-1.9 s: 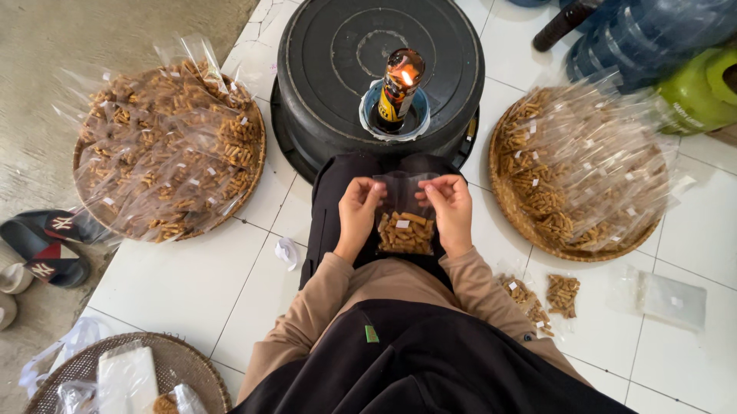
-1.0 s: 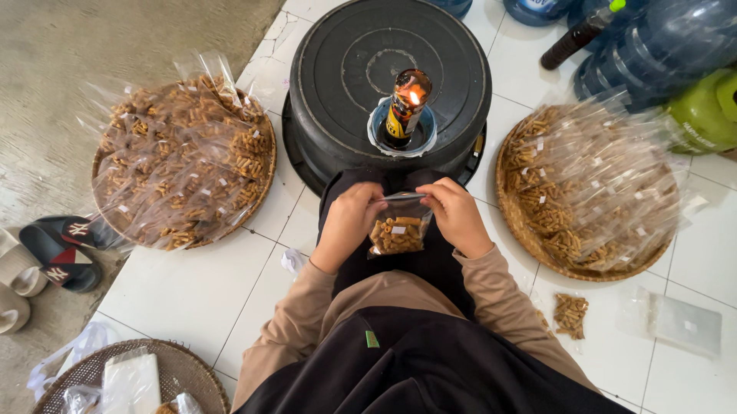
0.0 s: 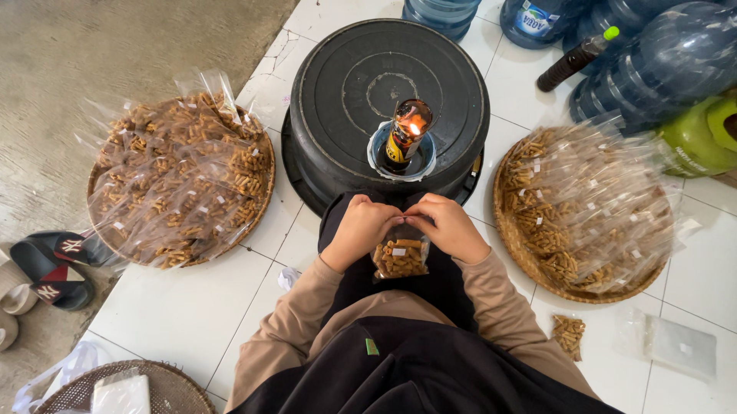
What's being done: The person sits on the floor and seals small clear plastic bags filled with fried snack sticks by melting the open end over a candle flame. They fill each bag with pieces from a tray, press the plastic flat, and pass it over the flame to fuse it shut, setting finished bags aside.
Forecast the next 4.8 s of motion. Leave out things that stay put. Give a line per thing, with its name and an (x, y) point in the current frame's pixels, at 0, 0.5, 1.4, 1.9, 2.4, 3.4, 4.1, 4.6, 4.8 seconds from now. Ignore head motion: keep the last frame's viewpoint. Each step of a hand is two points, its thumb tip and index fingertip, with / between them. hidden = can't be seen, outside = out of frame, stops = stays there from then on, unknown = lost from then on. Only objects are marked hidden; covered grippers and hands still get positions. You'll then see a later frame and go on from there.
small clear bag of snack sticks: (402, 251) (398, 240) (403, 223) (407, 200) (408, 192) (407, 177) (411, 177) stops
left hand: (401, 220)/(399, 220) (391, 206)/(386, 208) (408, 193)/(405, 196) (403, 167)/(403, 169) (401, 158)/(400, 166) (402, 141)/(403, 153) (408, 139)/(408, 148) stops
right hand: (410, 221)/(409, 215) (410, 205)/(409, 202) (420, 179)/(417, 181) (421, 166)/(414, 160) (420, 155)/(413, 157) (420, 140)/(415, 146) (423, 139)/(420, 143) (426, 138)/(423, 142) (429, 138)/(426, 143)

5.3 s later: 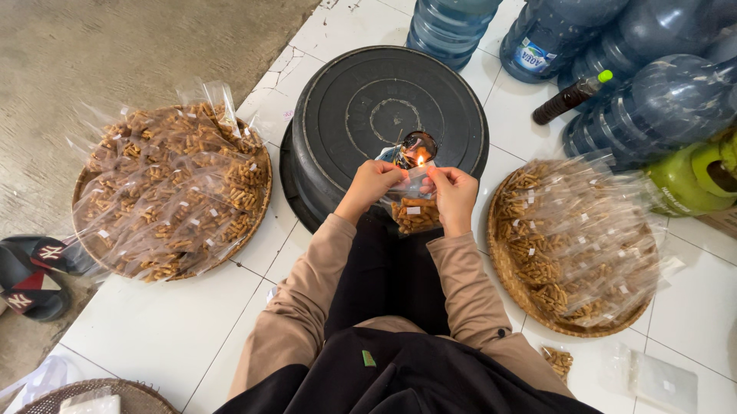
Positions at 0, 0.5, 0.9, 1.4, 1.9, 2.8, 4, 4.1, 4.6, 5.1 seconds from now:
small clear bag of snack sticks: (415, 204) (417, 201) (419, 199) (419, 199) (413, 202) (415, 201) (417, 195) (417, 195) (434, 223) (445, 244)
left hand: (405, 172)/(407, 177) (406, 171)/(406, 178) (406, 171)/(406, 176) (404, 172)/(404, 175) (396, 177)/(397, 180) (400, 175)/(398, 182) (402, 172)/(402, 176) (402, 173)/(402, 174) (417, 202)/(417, 196) (433, 233)/(434, 228)
right hand: (432, 167)/(429, 171) (435, 165)/(431, 170) (438, 164)/(435, 169) (438, 164)/(435, 169) (430, 167)/(428, 172) (435, 166)/(432, 171) (440, 161)/(437, 164) (440, 160)/(438, 163) (468, 196)/(466, 194) (462, 231)/(469, 219)

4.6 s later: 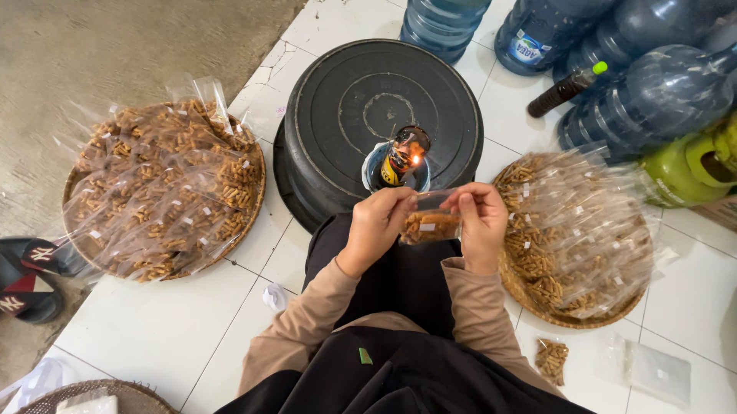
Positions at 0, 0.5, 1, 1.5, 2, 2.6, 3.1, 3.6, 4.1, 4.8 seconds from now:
small clear bag of snack sticks: (430, 220) (441, 241) (443, 241) (421, 229) (415, 208) (413, 197) (414, 193) (412, 192) (413, 191) (421, 188)
left hand: (412, 198)/(411, 192) (427, 230)/(428, 225) (425, 225)/(427, 220) (411, 200)/(414, 196) (400, 175)/(402, 178) (393, 168)/(394, 170) (394, 169)/(394, 171) (390, 167)/(390, 168) (387, 167)/(386, 167) (399, 162)/(397, 164)
right hand: (464, 192)/(461, 189) (458, 227)/(464, 215) (537, 235)/(504, 176) (444, 206)/(440, 200) (432, 174)/(428, 173) (429, 162)/(424, 164) (429, 158)/(425, 159) (427, 155)/(424, 158) (428, 154)/(425, 159) (441, 151)/(438, 156)

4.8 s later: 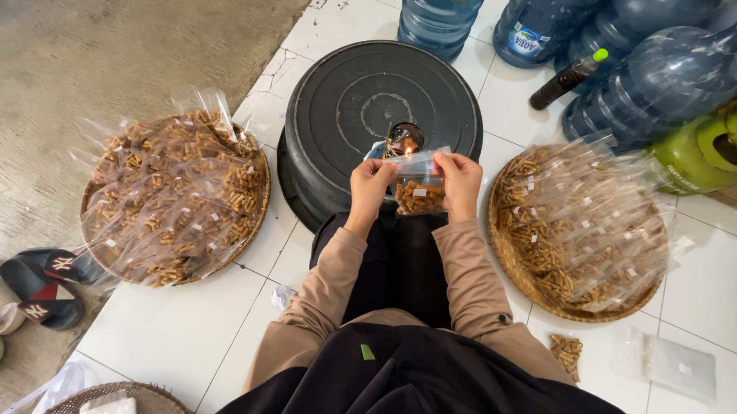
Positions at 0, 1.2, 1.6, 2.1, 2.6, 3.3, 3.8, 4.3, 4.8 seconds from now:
small clear bag of snack sticks: (419, 186) (435, 186) (442, 186) (441, 187) (432, 185) (415, 191) (410, 192) (423, 191) (434, 189)
left hand: (396, 161)/(394, 163) (407, 156)/(409, 158) (415, 156)/(417, 158) (411, 156)/(414, 157) (401, 157)/(405, 158) (382, 167)/(386, 169) (375, 171)/(380, 173) (391, 163)/(397, 165) (405, 157)/(410, 159)
right hand: (437, 149)/(435, 154) (456, 149)/(452, 154) (464, 149)/(461, 154) (461, 149)/(458, 154) (452, 148)/(449, 153) (431, 151)/(428, 156) (423, 152)/(420, 156) (439, 149)/(436, 156) (455, 148)/(452, 154)

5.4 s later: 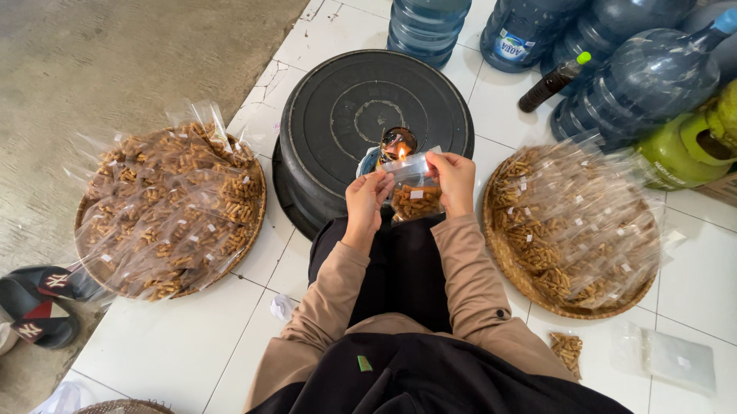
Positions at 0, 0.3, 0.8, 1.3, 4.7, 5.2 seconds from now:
small clear bag of snack sticks: (415, 190) (400, 199) (418, 247) (464, 291) hidden hidden
small clear bag of snack sticks: hidden hidden hidden hidden (531, 221) (427, 209)
left hand: (379, 166)/(385, 169) (364, 184)/(368, 186) (394, 244)/(385, 214) (465, 282)/(465, 250) (382, 347)/(225, 275) (421, 205)/(420, 190)
right hand: (428, 147)/(425, 154) (418, 164)/(413, 167) (453, 230)/(448, 229) (490, 278)/(486, 275) (547, 226)/(550, 226) (486, 215)/(468, 211)

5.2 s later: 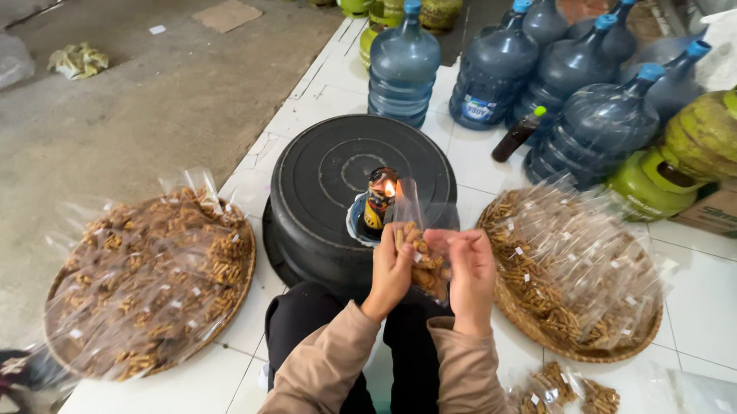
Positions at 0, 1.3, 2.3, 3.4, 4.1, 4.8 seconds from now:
small clear bag of snack sticks: (417, 244) (407, 265) (389, 240) (394, 262) (394, 260) (436, 237)
left hand: (411, 240)/(409, 229) (400, 228)/(405, 230) (369, 226)/(372, 211) (388, 248)/(389, 242) (390, 246)/(387, 248) (322, 232)/(324, 225)
right hand: (475, 241)/(457, 240) (405, 246)/(399, 222) (423, 223)/(421, 214) (403, 246)/(401, 240) (396, 247)/(396, 243) (448, 232)/(449, 230)

